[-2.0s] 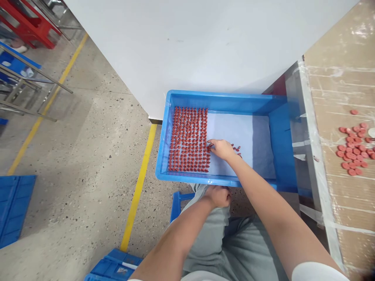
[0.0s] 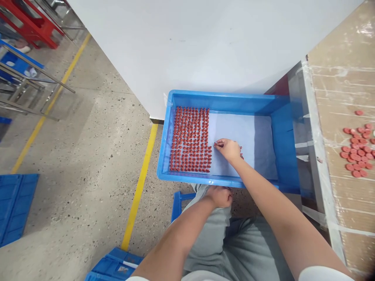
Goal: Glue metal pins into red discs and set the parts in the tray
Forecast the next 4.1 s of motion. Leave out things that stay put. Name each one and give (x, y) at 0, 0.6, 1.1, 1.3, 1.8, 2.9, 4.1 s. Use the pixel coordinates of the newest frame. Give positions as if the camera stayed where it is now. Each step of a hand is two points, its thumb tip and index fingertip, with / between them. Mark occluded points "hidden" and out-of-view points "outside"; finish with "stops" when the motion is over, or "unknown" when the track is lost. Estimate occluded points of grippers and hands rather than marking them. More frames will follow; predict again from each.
red disc with metal pin: (218, 144) (217, 144) (213, 143) (213, 142) (213, 143) (210, 144) (210, 144)
red disc with metal pin: hidden hidden hidden hidden hidden (222, 147) (214, 139)

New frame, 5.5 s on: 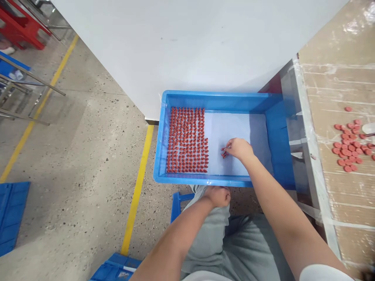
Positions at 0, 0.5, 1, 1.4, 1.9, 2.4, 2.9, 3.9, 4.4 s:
red disc with metal pin: (224, 149) (225, 147) (222, 145) (224, 144) (223, 142) (211, 135) (208, 134) stops
right hand: (225, 149)/(227, 148) (228, 148)/(225, 147) (222, 147)/(222, 146) (221, 146)/(221, 145) (220, 144)/(219, 141) (213, 137)/(210, 130) (211, 136)/(206, 129) (219, 153)/(218, 149) (218, 149)/(217, 143)

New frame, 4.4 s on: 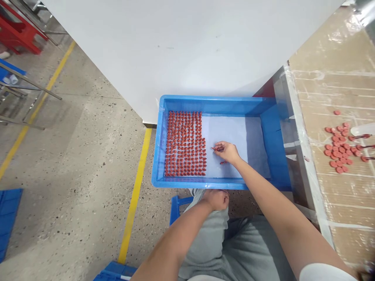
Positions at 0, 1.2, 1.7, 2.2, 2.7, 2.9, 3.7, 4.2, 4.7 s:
red disc with metal pin: (217, 148) hidden (211, 136) (207, 135) (207, 134) (203, 136) stops

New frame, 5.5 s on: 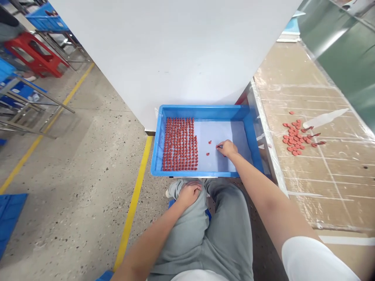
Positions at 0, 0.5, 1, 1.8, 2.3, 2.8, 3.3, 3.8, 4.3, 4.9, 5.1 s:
red disc with metal pin: (210, 142) (210, 142) (210, 142) (210, 142) (210, 142) (210, 142) (210, 142) (210, 136) (199, 130) stops
red disc with metal pin: (219, 147) (216, 146) (215, 146) (217, 137) (199, 132) (197, 132) stops
left hand: (196, 190)/(203, 191) (168, 194)/(171, 189) (157, 185)/(156, 183) (160, 181)/(159, 181) stops
right hand: (217, 148)/(219, 146) (213, 148)/(215, 147) (216, 150)/(212, 145) (214, 138)/(216, 135) (199, 134)/(198, 130) (198, 134)/(195, 130) (212, 135)/(208, 132) (207, 139)/(207, 137) (198, 132)/(196, 128) (194, 129)/(195, 127) (194, 130)/(195, 127)

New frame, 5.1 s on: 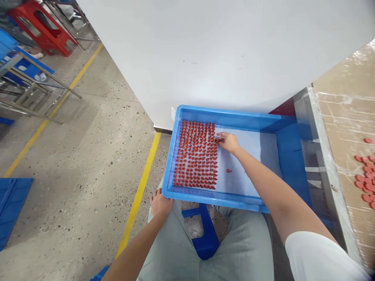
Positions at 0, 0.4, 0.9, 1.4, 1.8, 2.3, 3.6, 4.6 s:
red disc with metal pin: (229, 170) (229, 170) (230, 168) (228, 157) (229, 154) (223, 139) (218, 137) (218, 139)
right hand: (215, 140)/(215, 136) (230, 157)/(227, 151) (228, 171)/(226, 168) (226, 159)/(227, 154) (225, 156)/(225, 151) (222, 141)/(222, 137) (219, 140)/(217, 135) (238, 142)/(236, 139)

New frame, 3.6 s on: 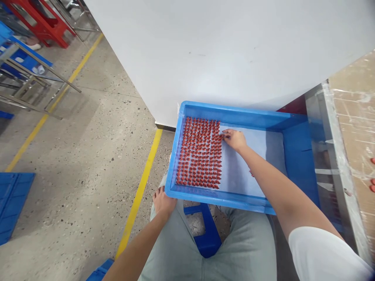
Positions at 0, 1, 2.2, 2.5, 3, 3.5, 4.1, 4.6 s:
red disc with metal pin: (251, 166) (251, 166) (255, 166) (272, 185) (278, 205) (296, 223) (294, 234) (263, 255)
left hand: (173, 193)/(171, 189) (173, 193)/(171, 190) (173, 193)/(170, 189) (173, 193)/(170, 189) (173, 193)/(170, 189) (174, 193)/(170, 189) (183, 207)/(183, 201) (245, 256)/(248, 237)
right hand: (224, 138)/(222, 133) (244, 141)/(242, 137) (255, 168)/(251, 163) (269, 189)/(265, 174) (273, 208)/(284, 200) (296, 230)/(305, 220) (283, 235)/(291, 224) (255, 251)/(271, 245)

